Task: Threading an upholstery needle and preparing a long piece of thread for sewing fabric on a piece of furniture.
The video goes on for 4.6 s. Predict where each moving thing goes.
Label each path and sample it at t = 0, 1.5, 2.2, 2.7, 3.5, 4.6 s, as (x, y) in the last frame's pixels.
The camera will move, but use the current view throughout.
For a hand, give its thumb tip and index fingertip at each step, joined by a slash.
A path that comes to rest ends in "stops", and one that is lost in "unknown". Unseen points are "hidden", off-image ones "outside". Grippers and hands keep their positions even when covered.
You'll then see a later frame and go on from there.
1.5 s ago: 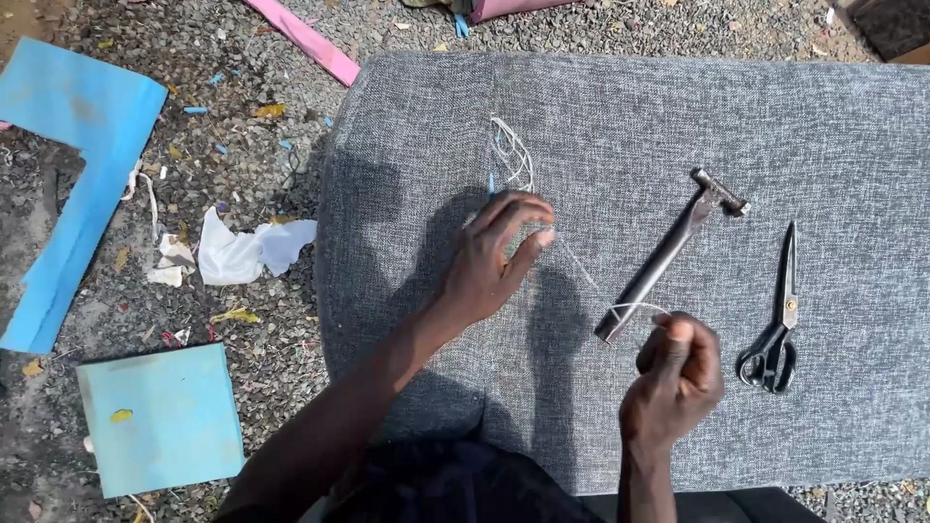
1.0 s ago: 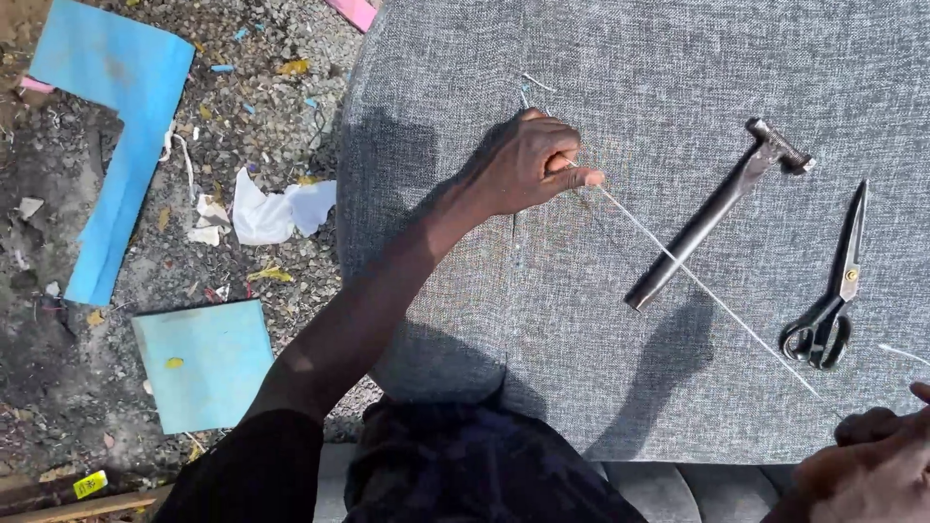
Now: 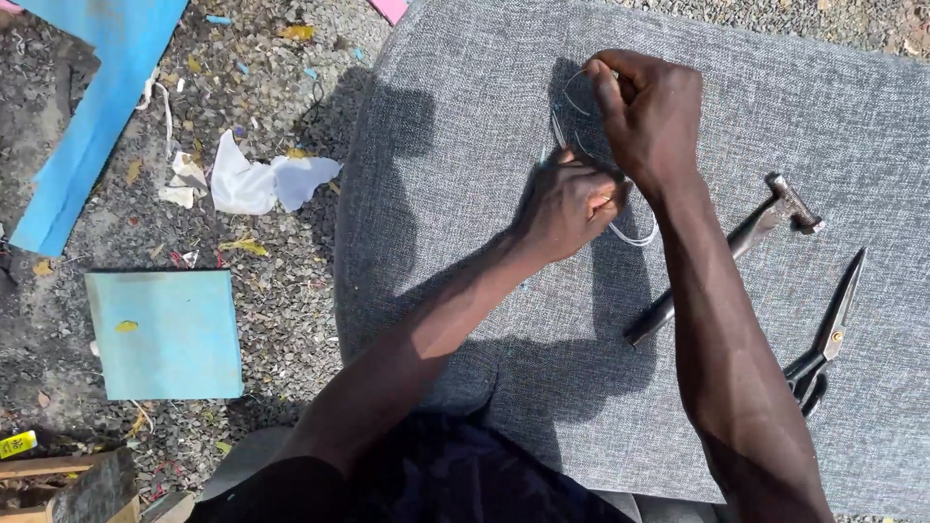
curved upholstery needle: (581, 73) (561, 86) (558, 84) (558, 94) hidden (542, 157)
long white thread: (628, 237) (615, 205) (630, 193) (606, 110) (594, 113) (632, 182)
left hand: (621, 207)/(619, 197) (639, 297)/(640, 294) (624, 331)/(629, 258) (475, 189)/(477, 184) (547, 163)/(542, 127) (529, 159)/(517, 171)
right hand: (597, 64)/(591, 97) (565, 69)/(565, 75) (570, 78)/(572, 75) (579, 178)/(593, 163) (584, 96)/(595, 73) (558, 198)/(542, 155)

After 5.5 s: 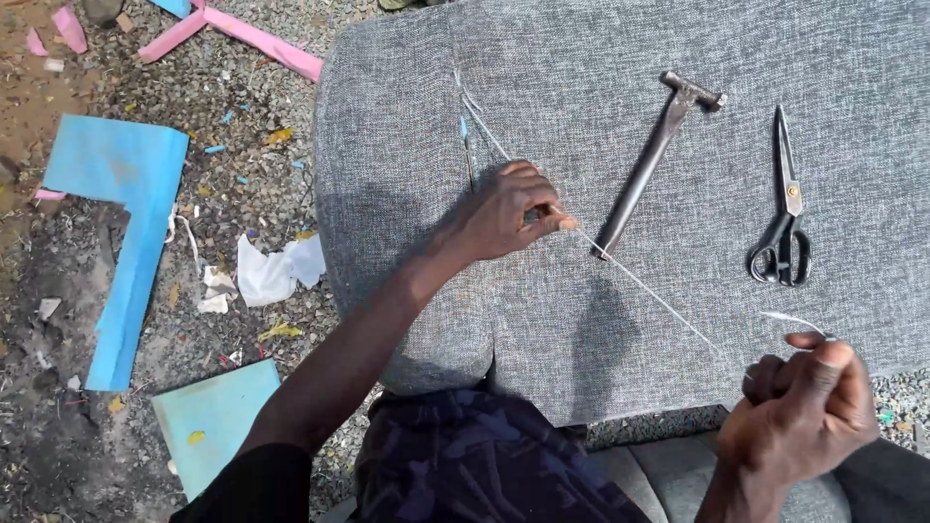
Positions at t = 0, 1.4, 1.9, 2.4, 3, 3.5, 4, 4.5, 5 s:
curved upholstery needle: (802, 323) hidden hidden (866, 237) (723, 246) (812, 261) (707, 225) (628, 198) (467, 74)
long white thread: (618, 266) (684, 281) (658, 272) (665, 306) (661, 301) (626, 381) (516, 352) (566, 234) (533, 218)
left hand: (565, 223)/(551, 212) (521, 301)/(522, 290) (534, 194)/(528, 187) (554, 220)/(554, 201) (653, 309)/(657, 305) (588, 414)/(566, 411) (305, 295)/(291, 311) (452, 150)/(447, 131) (446, 114)/(448, 95)
right hand: (844, 350)/(795, 349) outside/(922, 361) outside/(876, 415) (862, 268)/(807, 258) (726, 275)/(681, 269) (788, 280)/(747, 276) (893, 280)/(856, 273) (649, 203)/(634, 215) (490, 66)/(483, 69)

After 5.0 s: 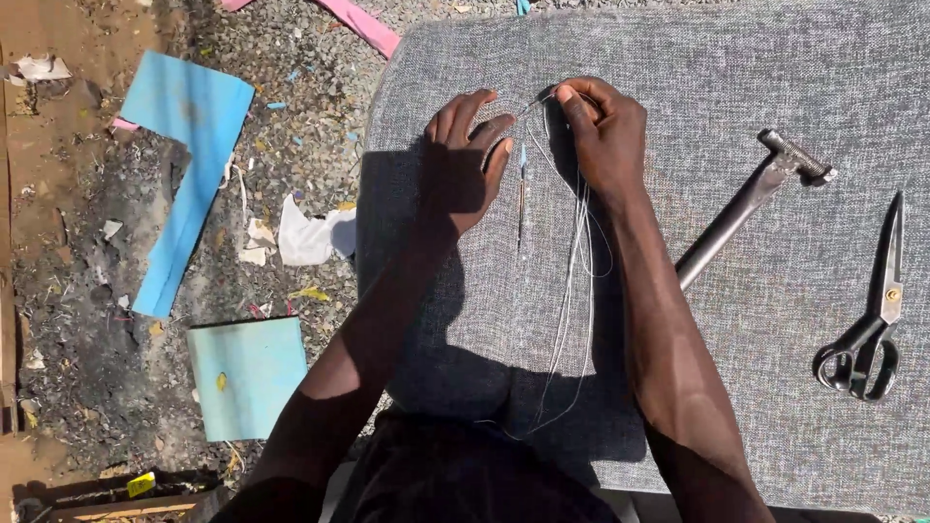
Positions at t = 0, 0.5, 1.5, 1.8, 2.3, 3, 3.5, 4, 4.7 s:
curved upholstery needle: (538, 99) (536, 110) (539, 105) (533, 104) (529, 111) (531, 102) (523, 117) (525, 103) (585, 323)
long white thread: (577, 261) (577, 260) (580, 251) (576, 230) (570, 215) (559, 214) (560, 219) (547, 246) (524, 244)
left hand: (506, 138)/(512, 119) (515, 142)/(507, 120) (513, 143)/(512, 120) (516, 149)/(512, 118) (518, 154)/(512, 116) (518, 149)/(509, 116) (519, 155)/(513, 133) (506, 156)/(526, 143) (544, 292)/(547, 321)
right hand: (564, 94)/(556, 95) (554, 98)/(549, 103) (557, 97)/(553, 97) (543, 87)/(538, 97) (525, 103)/(530, 109) (541, 98)/(545, 97) (532, 109)/(536, 108) (529, 116)/(527, 83) (610, 363)/(593, 355)

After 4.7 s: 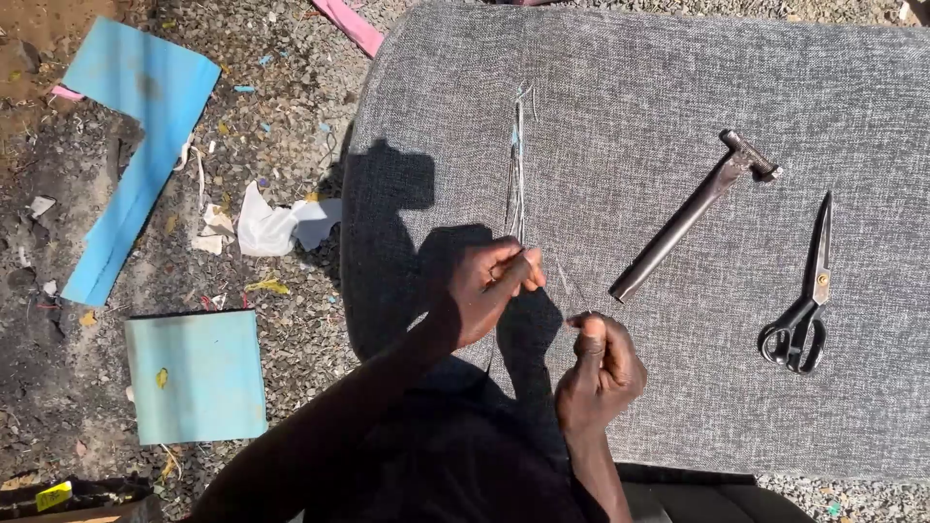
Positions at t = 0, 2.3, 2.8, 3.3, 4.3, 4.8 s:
curved upholstery needle: (573, 288) hidden (544, 110) (537, 101) (535, 110) (535, 121)
long white thread: (519, 211) (666, 372) (586, 246) (593, 248) stops
left hand: (537, 255)/(537, 285) (505, 178)/(506, 167) (518, 145)/(521, 121) (521, 144)/(522, 121) (531, 161)/(518, 124) (535, 168)/(521, 120)
right hand: (596, 323)/(578, 319) (916, 444)/(876, 495) (566, 104)/(558, 105) (544, 86)/(545, 86) (571, 96)/(539, 99) (536, 113)/(541, 120)

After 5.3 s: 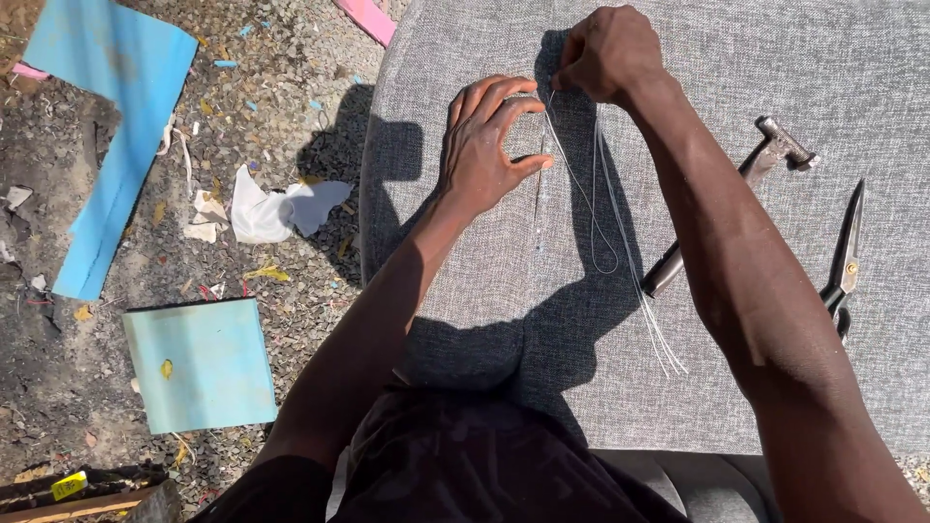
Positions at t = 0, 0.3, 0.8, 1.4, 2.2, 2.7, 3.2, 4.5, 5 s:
curved upholstery needle: (552, 94) (556, 92) (557, 85) (555, 270) hidden hidden hidden hidden (910, 280)
long white thread: (613, 232) (614, 226) (613, 225) (569, 185) (684, 322) (741, 374) (763, 361) (739, 350) (653, 288)
left hand: (559, 162)/(540, 110) (559, 163)/(540, 113) (545, 143)/(553, 126) (558, 230)/(562, 251) (596, 248)/(549, 244) (592, 205)/(585, 200) (550, 122)/(564, 109) (569, 177)/(571, 147) (534, 191)/(525, 170)
right hand: (553, 79)/(567, 73) (560, 84)/(565, 82) (554, 92)/(556, 70) (568, 294)/(560, 284) outside/(920, 517) unknown

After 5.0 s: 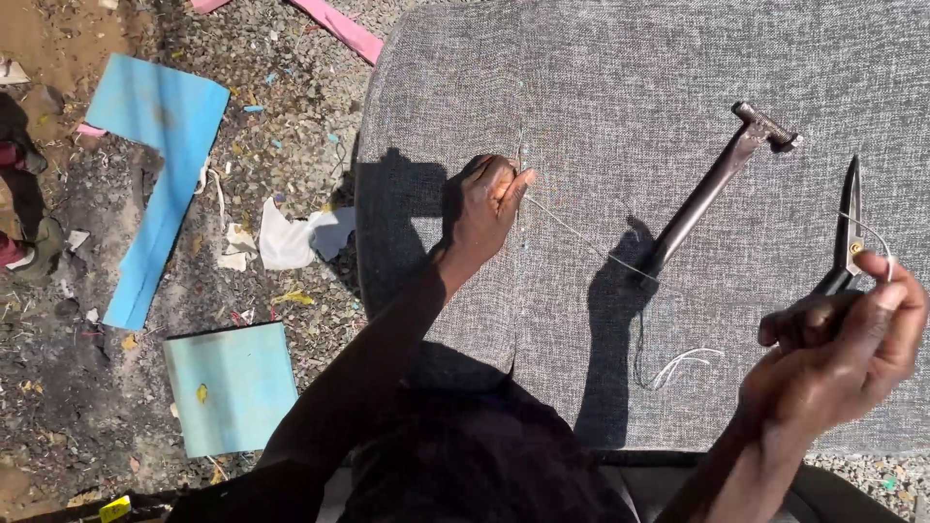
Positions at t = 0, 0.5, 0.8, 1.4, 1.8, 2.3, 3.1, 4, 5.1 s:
curved upholstery needle: (875, 232) (529, 101) (533, 104) (531, 105) (526, 101) (523, 96) (517, 133) (522, 112) (522, 128)
long white thread: (632, 272) (576, 225) (575, 224) (572, 223) (587, 233) (602, 231) (599, 223) (584, 220) (584, 221)
left hand: (518, 192)/(508, 173) (522, 160)/(494, 188) (525, 164)/(499, 189) (522, 176)/(504, 194) (526, 170)/(511, 191) (522, 174)/(502, 197) (525, 172)/(502, 199) (496, 159)/(504, 154) (517, 160)/(518, 144)
right hand: (863, 301)/(835, 295) (564, 89)/(549, 94) (561, 95)/(549, 96) (560, 94)/(548, 97) (542, 83)/(535, 96) (529, 86)/(528, 95) (514, 109)/(513, 112) (542, 101)/(541, 102) (530, 102)/(534, 116)

